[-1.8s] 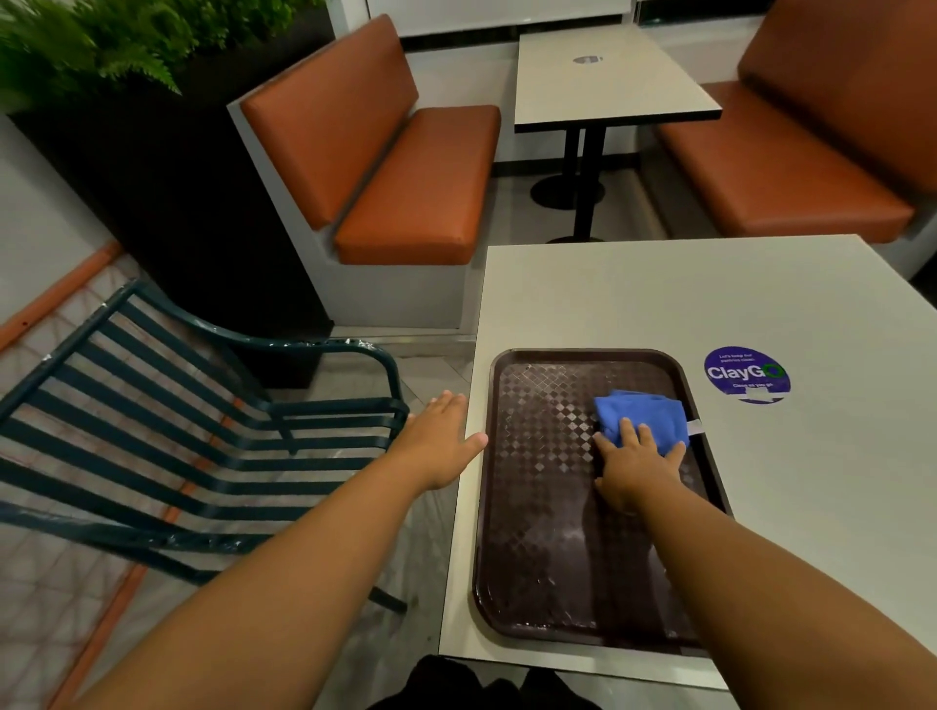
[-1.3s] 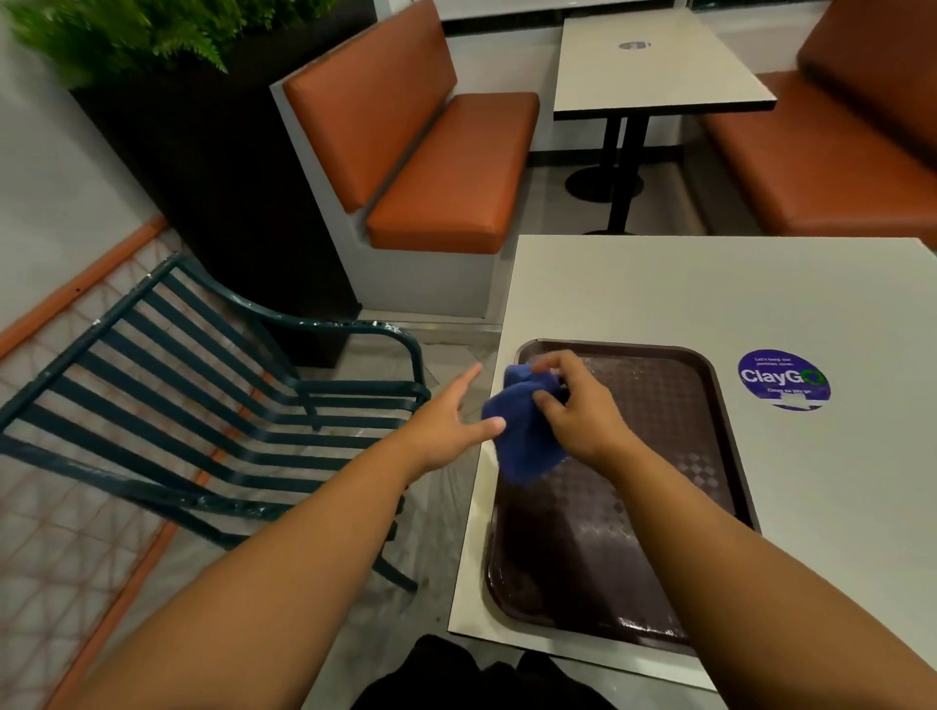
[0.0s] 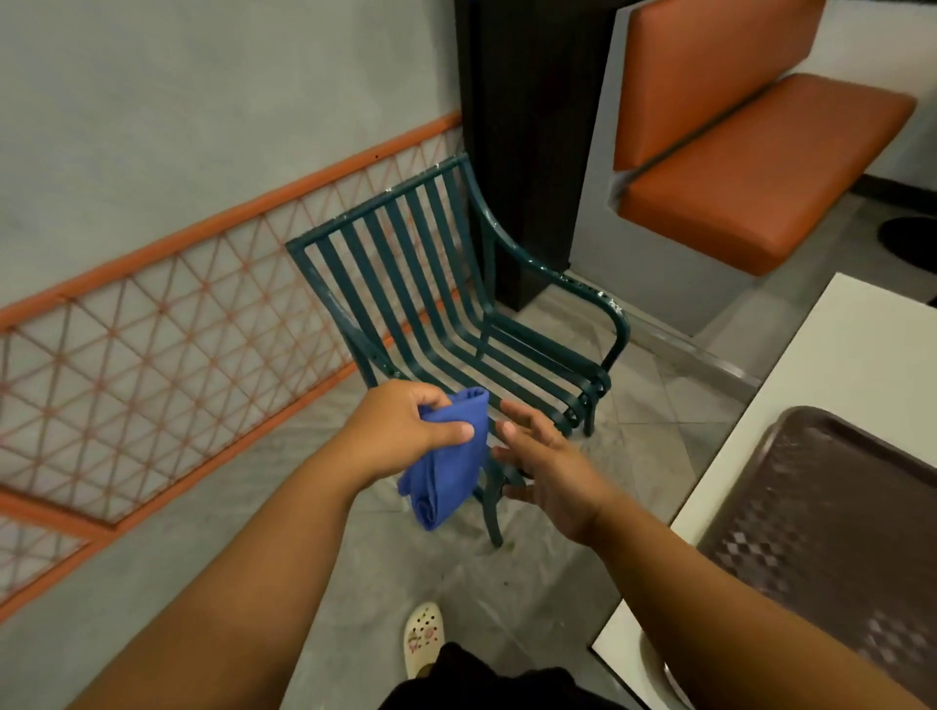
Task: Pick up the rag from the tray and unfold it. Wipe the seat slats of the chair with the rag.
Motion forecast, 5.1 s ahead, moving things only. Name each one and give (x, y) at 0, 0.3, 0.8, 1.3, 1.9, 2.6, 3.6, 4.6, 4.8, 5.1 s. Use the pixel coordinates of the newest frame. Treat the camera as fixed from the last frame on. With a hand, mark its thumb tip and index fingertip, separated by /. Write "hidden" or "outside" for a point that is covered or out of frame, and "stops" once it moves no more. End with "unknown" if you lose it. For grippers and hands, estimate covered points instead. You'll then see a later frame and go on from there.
blue cloth rag: (445, 458) (440, 427) (417, 347) (499, 430) (461, 419) (459, 422) (476, 440) (484, 441) (504, 462) (494, 486)
left hand: (470, 426)/(453, 432) (465, 342)/(454, 392) (440, 340)/(443, 325) (425, 381)/(427, 377) (433, 413)/(434, 414) (435, 405)/(435, 410) (444, 408)/(440, 414) (481, 438)/(494, 420) (472, 446)/(482, 443) (468, 451)/(478, 445)
right hand: (500, 423)/(498, 398) (471, 373)/(426, 389) (460, 317)/(411, 318) (515, 414)/(526, 405) (441, 447)/(453, 422) (464, 431)/(471, 418) (482, 433)/(473, 447) (488, 452)/(494, 442) (514, 467)/(497, 468) (505, 494)/(504, 486)

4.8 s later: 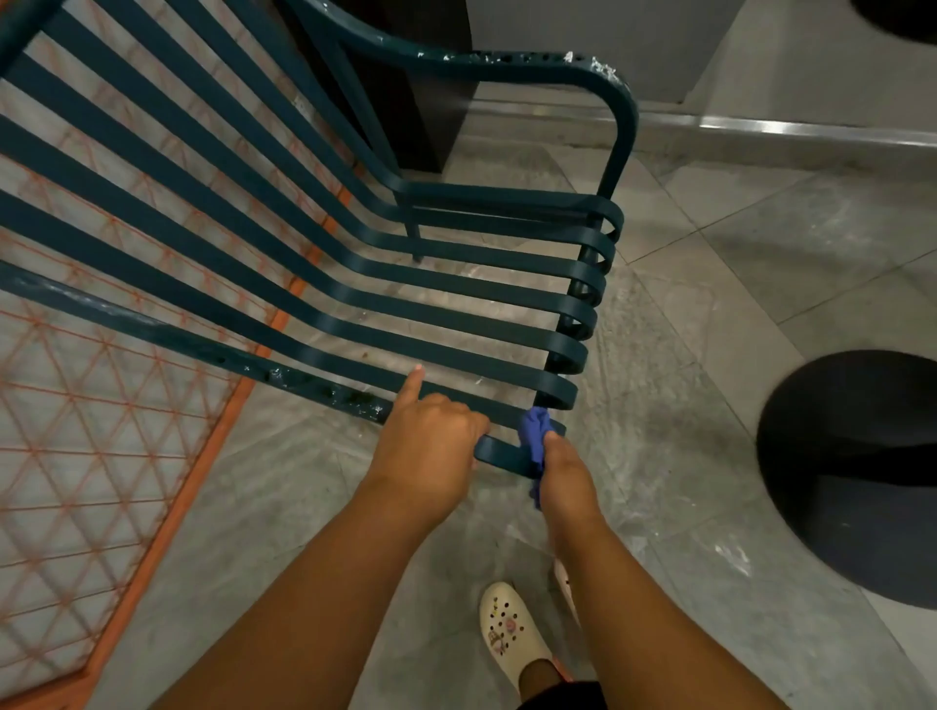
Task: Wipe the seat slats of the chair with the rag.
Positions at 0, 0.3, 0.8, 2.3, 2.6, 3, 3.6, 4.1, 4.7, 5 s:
blue cloth rag: (536, 444) (533, 487) (525, 477) (443, 432) (424, 429) (389, 426) (419, 422) (350, 405) (325, 401) (354, 409)
left hand: (470, 446)/(484, 431) (466, 455)/(479, 434) (465, 452)/(478, 432) (380, 457)/(303, 410) (380, 444)/(337, 417) (377, 434)/(350, 411) (337, 442)/(330, 427) (310, 428)/(330, 420) (285, 439)/(316, 437) (283, 444)/(314, 443)
right hand: (551, 432)/(523, 443) (553, 477)/(544, 459) (538, 467)/(525, 458) (449, 436)/(448, 387) (425, 445)/(426, 400) (394, 424)/(389, 391) (399, 381)/(407, 416) (353, 418)/(357, 374) (334, 411)/(305, 365) (383, 441)/(336, 418)

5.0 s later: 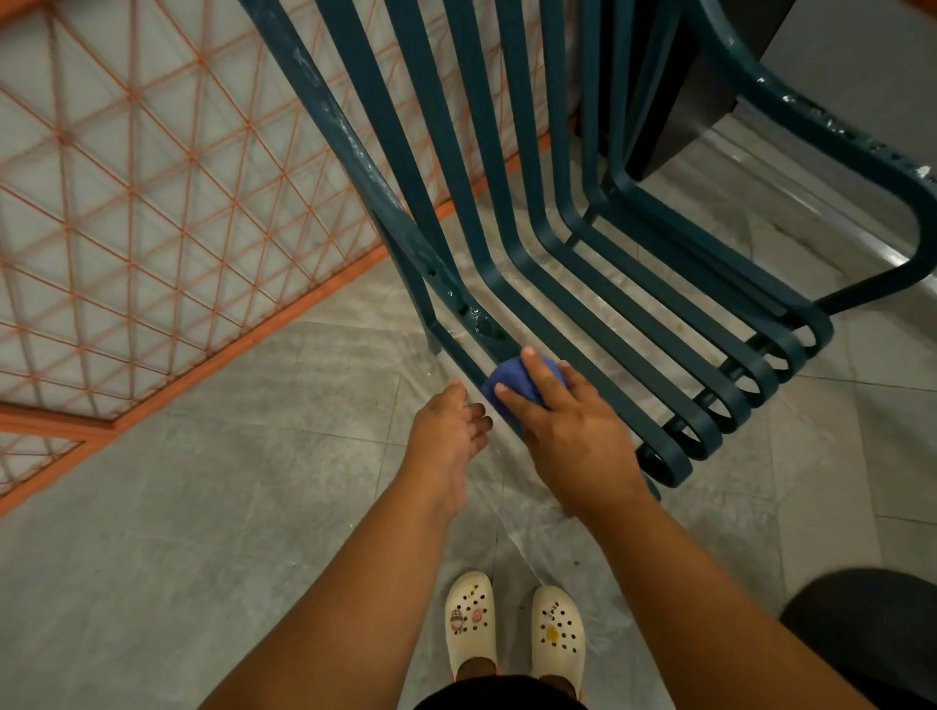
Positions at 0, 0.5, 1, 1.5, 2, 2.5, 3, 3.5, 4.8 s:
blue cloth rag: (524, 386) (536, 383) (507, 366) (473, 319) (474, 328) (479, 325) (514, 374) (503, 361) (474, 330)
left hand: (460, 385)/(469, 393) (467, 377)/(488, 384) (450, 368)/(475, 376) (448, 353)/(469, 358) (450, 346)/(478, 349) (435, 339)/(457, 346) (446, 338)/(463, 351) (432, 340)/(448, 355) (402, 287)/(405, 294)
right hand: (532, 430)/(505, 386) (528, 343)/(516, 365) (520, 405)/(513, 350) (477, 356)/(460, 289) (481, 369)/(456, 311) (483, 372)/(445, 319) (509, 326)/(498, 362) (516, 427)/(481, 369) (477, 363)/(464, 305)

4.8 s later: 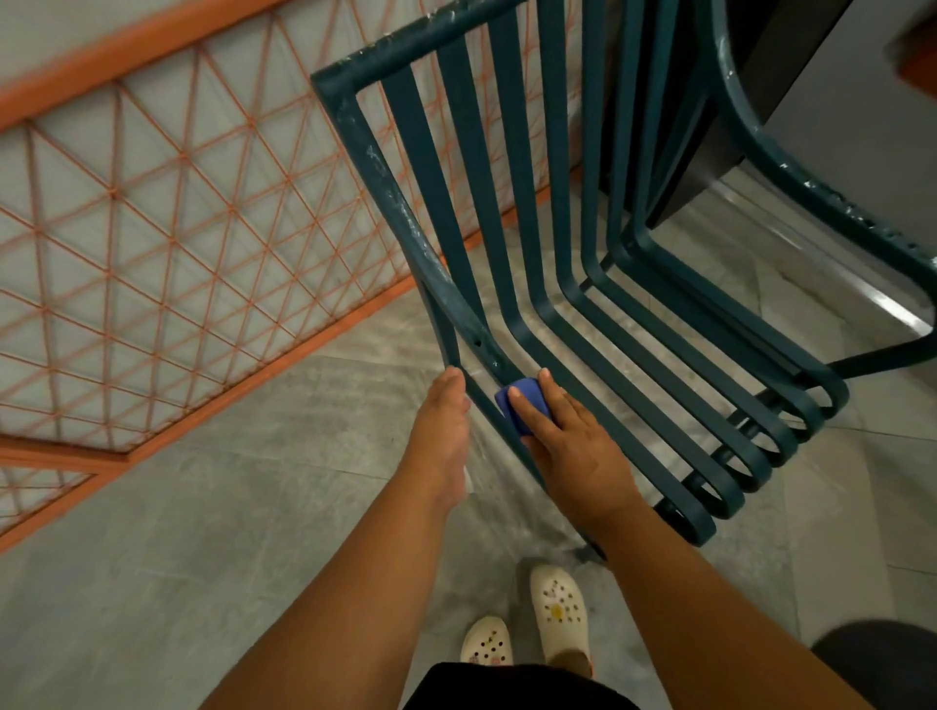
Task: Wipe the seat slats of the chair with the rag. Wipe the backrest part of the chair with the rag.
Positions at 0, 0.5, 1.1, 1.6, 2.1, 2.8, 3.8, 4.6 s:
blue cloth rag: (523, 405) (489, 368) (480, 336) (484, 345) (486, 364) (470, 342) (460, 306) (431, 266)
left hand: (460, 370)/(455, 368) (461, 353)/(485, 353) (447, 330)/(467, 330) (410, 286)/(448, 287) (412, 284)/(449, 287) (470, 325)/(430, 305) (487, 301)/(442, 299) (469, 267)/(422, 270)
right hand: (524, 436)/(514, 383) (502, 390)/(493, 337) (486, 395)/(467, 329) (487, 344)/(483, 318) (484, 312)/(469, 349) (526, 371)/(534, 330) (494, 365)/(494, 319) (473, 319)/(469, 287)

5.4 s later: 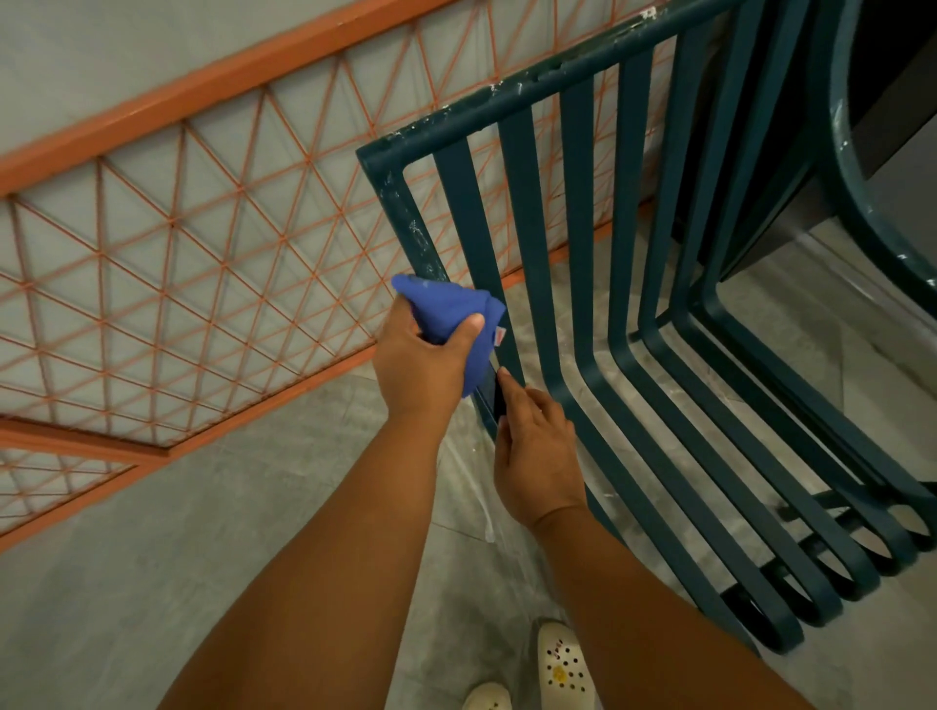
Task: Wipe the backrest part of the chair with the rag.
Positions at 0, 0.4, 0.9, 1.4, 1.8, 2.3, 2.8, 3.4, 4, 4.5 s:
blue cloth rag: (454, 322) (445, 307) (454, 314) (446, 315) (441, 308) (430, 271) (419, 257) (408, 219) (401, 213) (444, 304)
left hand: (475, 312)/(432, 292) (466, 290)/(426, 289) (481, 306)/(434, 295) (440, 292)/(447, 285) (448, 289)/(427, 291) (460, 264)/(420, 256) (402, 237)/(413, 267) (415, 192)/(395, 204) (431, 194)/(392, 190) (447, 276)/(448, 283)

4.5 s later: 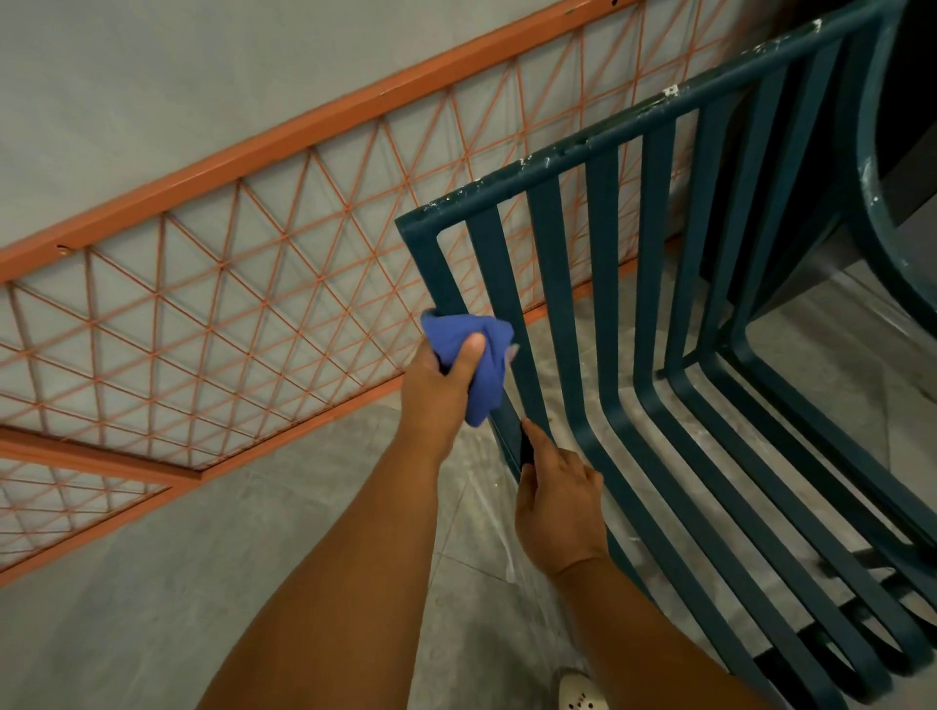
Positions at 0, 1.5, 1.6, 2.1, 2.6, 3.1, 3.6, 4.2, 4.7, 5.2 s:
blue cloth rag: (471, 356) (445, 313) (446, 314) (428, 151) (444, 175) (444, 186) (462, 209) (443, 197) (469, 173) (448, 305)
left hand: (475, 331)/(476, 335) (454, 271)/(447, 275) (445, 271)/(428, 273) (361, 235)/(366, 213) (373, 221)/(340, 185) (413, 222)/(406, 216) (409, 225)/(402, 214) (404, 225)/(407, 210) (411, 228)/(402, 212) (408, 231)/(404, 214)
right hand: (529, 462)/(529, 417) (480, 371)/(489, 360) (483, 342)/(490, 310) (443, 210)/(422, 149) (438, 201)/(412, 141) (450, 226)/(408, 163) (479, 246)/(441, 189) (433, 199)/(426, 153) (443, 156)/(457, 156) (456, 321)/(447, 274)

